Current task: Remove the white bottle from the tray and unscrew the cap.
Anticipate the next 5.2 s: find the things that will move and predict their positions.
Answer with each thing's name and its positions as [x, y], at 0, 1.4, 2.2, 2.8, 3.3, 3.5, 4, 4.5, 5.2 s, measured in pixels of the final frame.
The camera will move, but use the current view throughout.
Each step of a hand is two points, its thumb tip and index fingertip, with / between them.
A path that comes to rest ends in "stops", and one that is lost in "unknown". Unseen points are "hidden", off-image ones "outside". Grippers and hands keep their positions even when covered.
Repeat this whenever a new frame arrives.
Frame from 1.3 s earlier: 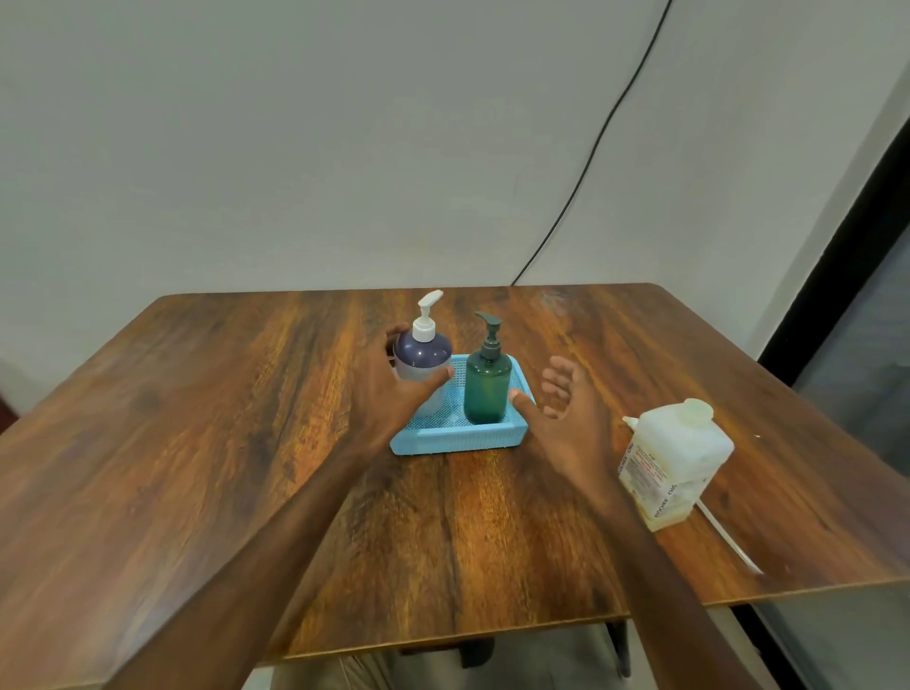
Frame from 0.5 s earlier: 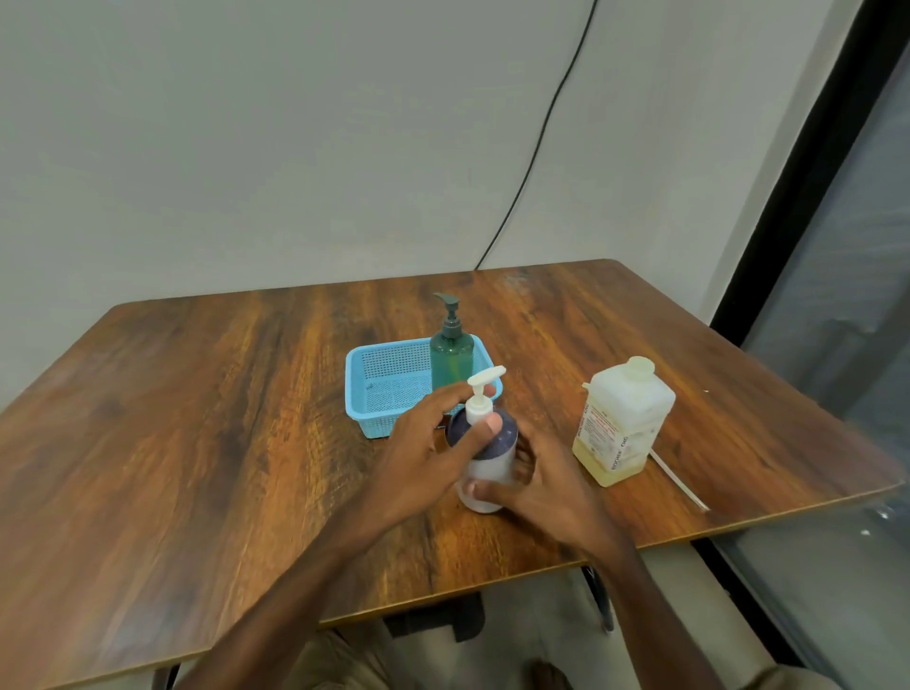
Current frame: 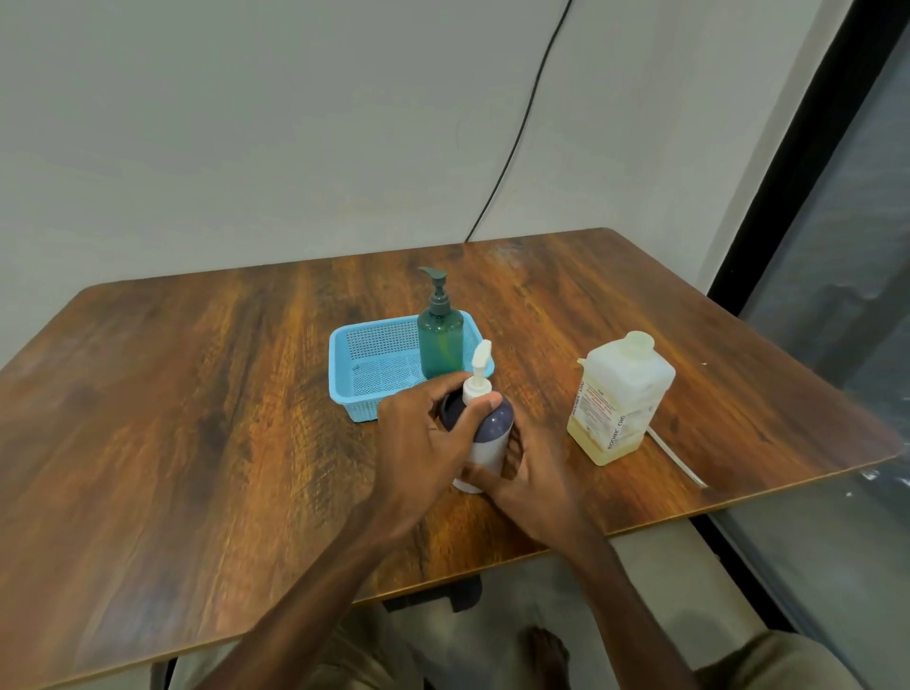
white pump head with tube: [478, 386] [479, 384] [478, 382] [478, 384] [484, 361] [497, 327] [560, 198] [518, 339] [519, 393]
left hand: [494, 396]/[481, 372] [496, 397]/[469, 375] [517, 423]/[488, 377] [512, 426]/[484, 375] [521, 423]/[485, 376] stops
right hand: [453, 461]/[482, 399] [454, 467]/[485, 398] [480, 400]/[493, 359] [455, 404]/[479, 353] [474, 370]/[473, 338] [492, 333]/[493, 307] [556, 190]/[556, 162] [498, 336]/[518, 327] [529, 385]/[537, 374]

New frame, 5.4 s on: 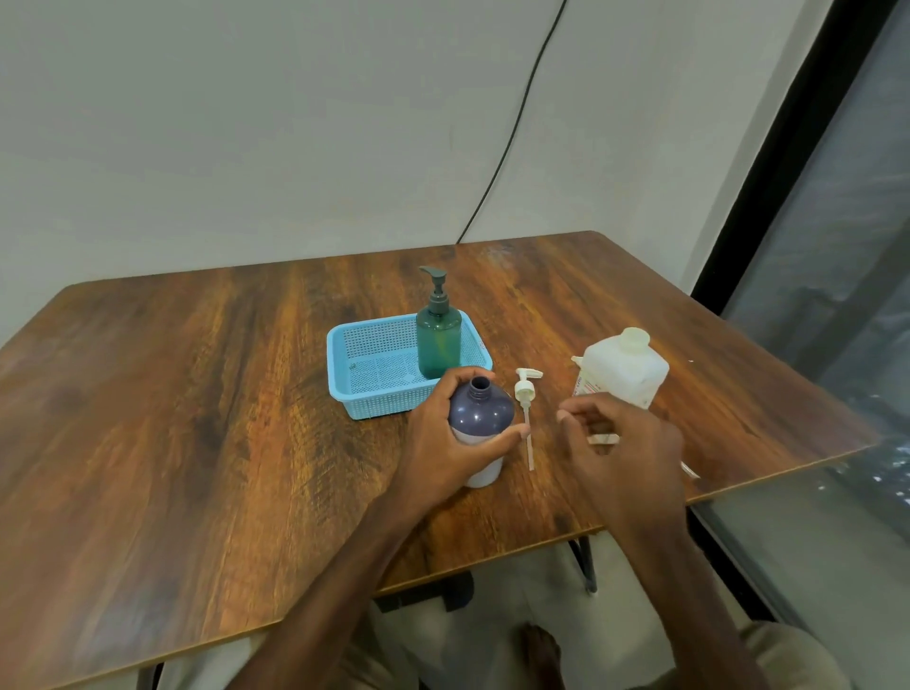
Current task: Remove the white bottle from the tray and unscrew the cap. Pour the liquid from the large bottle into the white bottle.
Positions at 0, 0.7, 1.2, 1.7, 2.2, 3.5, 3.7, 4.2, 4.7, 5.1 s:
white bottle with purple top: [481, 432] [505, 431] [517, 418] [516, 411] [521, 409] stops
large translucent rectangular bottle: [619, 381] [621, 392] [623, 384] [612, 382] [616, 375] [627, 376] [628, 374] [630, 370] stops
left hand: [525, 429]/[487, 376] [546, 451]/[503, 382] [550, 444]/[526, 371] [547, 434]/[535, 365] [552, 440]/[538, 367] [555, 447]/[535, 372] stops
right hand: [563, 416]/[563, 409] [584, 403]/[648, 372] [606, 421]/[650, 365] [617, 426]/[645, 380] [622, 433]/[651, 360] [640, 436]/[643, 348] [641, 431]/[644, 346] [639, 421]/[643, 341] stops

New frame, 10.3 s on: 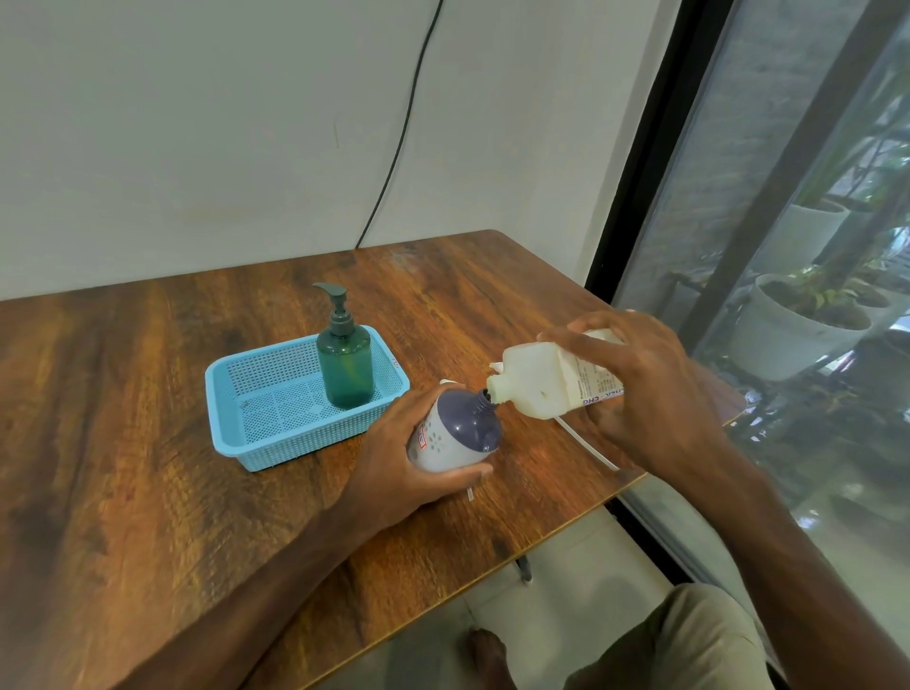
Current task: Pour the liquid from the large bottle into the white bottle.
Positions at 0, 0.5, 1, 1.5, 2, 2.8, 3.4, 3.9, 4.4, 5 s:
large translucent rectangular bottle: [559, 377] [559, 375] [559, 374] [559, 373] [558, 370] [555, 367] [554, 365] [551, 363] [547, 360] [541, 346]
right hand: [570, 408]/[550, 333] [568, 407]/[550, 335] [568, 405]/[550, 333] [563, 405]/[545, 328] [564, 401]/[543, 323] [565, 396]/[538, 316] [568, 393]/[537, 319] [562, 384]/[528, 312] [561, 386]/[521, 314] [553, 368]/[504, 307]

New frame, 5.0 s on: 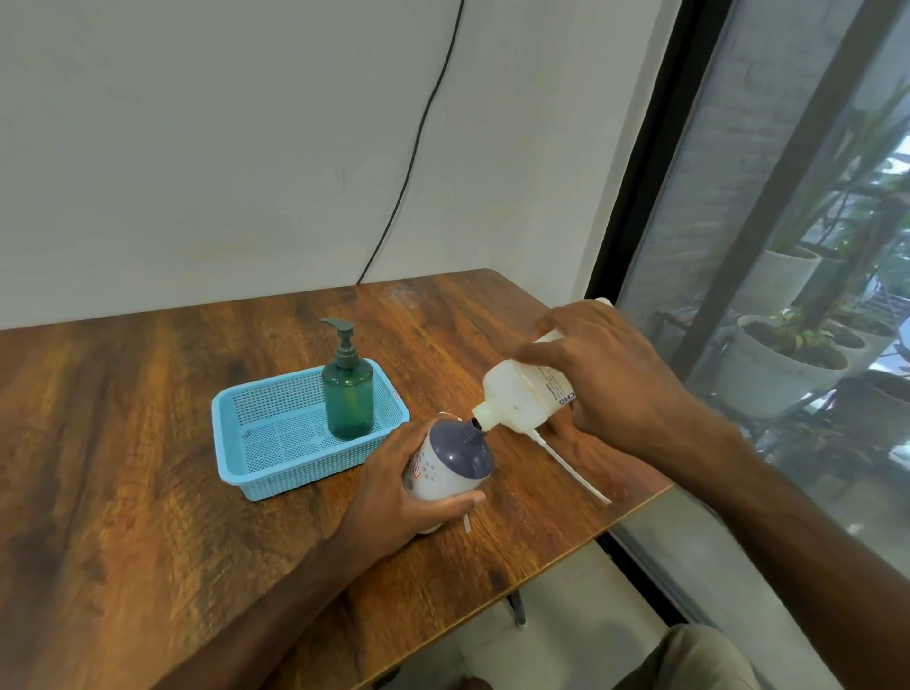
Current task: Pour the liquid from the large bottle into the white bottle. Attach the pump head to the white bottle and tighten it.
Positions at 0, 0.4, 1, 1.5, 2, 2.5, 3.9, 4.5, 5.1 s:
white bottle with purple top: [446, 469] [448, 472] [444, 471] [442, 471] [440, 470] [440, 470] [419, 479] [416, 481] [388, 488]
white pump head with tube: [466, 524] [466, 524] [466, 524] [466, 524] [466, 524] [466, 524] [466, 524] [466, 524] [427, 437]
large translucent rectangular bottle: [537, 381] [535, 378] [521, 361] [506, 353] [496, 350] [496, 350] [520, 439] stops
left hand: [481, 496]/[452, 419] [483, 497]/[452, 419] [479, 491]/[450, 420] [475, 492]/[445, 420] [472, 491]/[443, 422] [472, 491]/[442, 419] [454, 503]/[425, 428] [453, 504]/[427, 428] [423, 510]/[402, 431]
right hand: [549, 403]/[503, 345] [547, 391]/[493, 339] [518, 375]/[463, 329] [504, 373]/[462, 328] [489, 347]/[466, 322] [491, 348]/[463, 319] [497, 472]/[547, 414] [519, 476]/[526, 459] [423, 458]/[423, 453]

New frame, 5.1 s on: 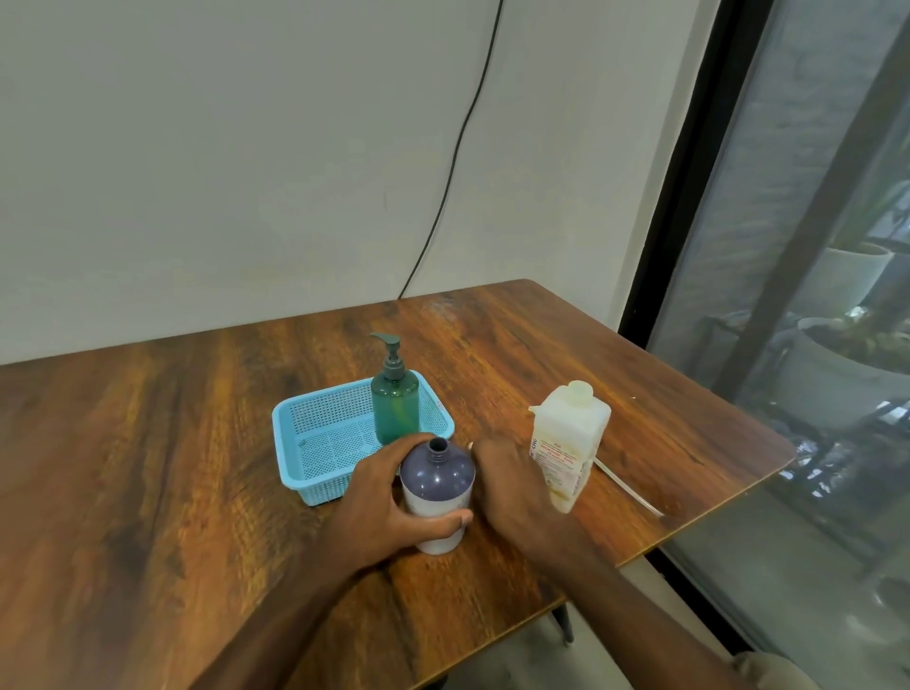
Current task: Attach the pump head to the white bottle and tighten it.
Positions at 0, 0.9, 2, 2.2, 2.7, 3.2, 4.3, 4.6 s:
white bottle with purple top: [438, 495] [467, 489] stops
white pump head with tube: [472, 447] [505, 326] [469, 439] stops
left hand: [472, 517]/[450, 440] [498, 517]/[464, 433] [469, 476]/[453, 420] [502, 451]/[465, 420] [475, 448]/[478, 407] [490, 450]/[459, 415] [485, 441]/[478, 426] [488, 444]/[466, 420]
right hand: [470, 467]/[469, 462] [509, 344]/[510, 294] [445, 473]/[473, 425] [441, 493]/[473, 437] [447, 483]/[468, 429] [445, 493]/[472, 430] stops

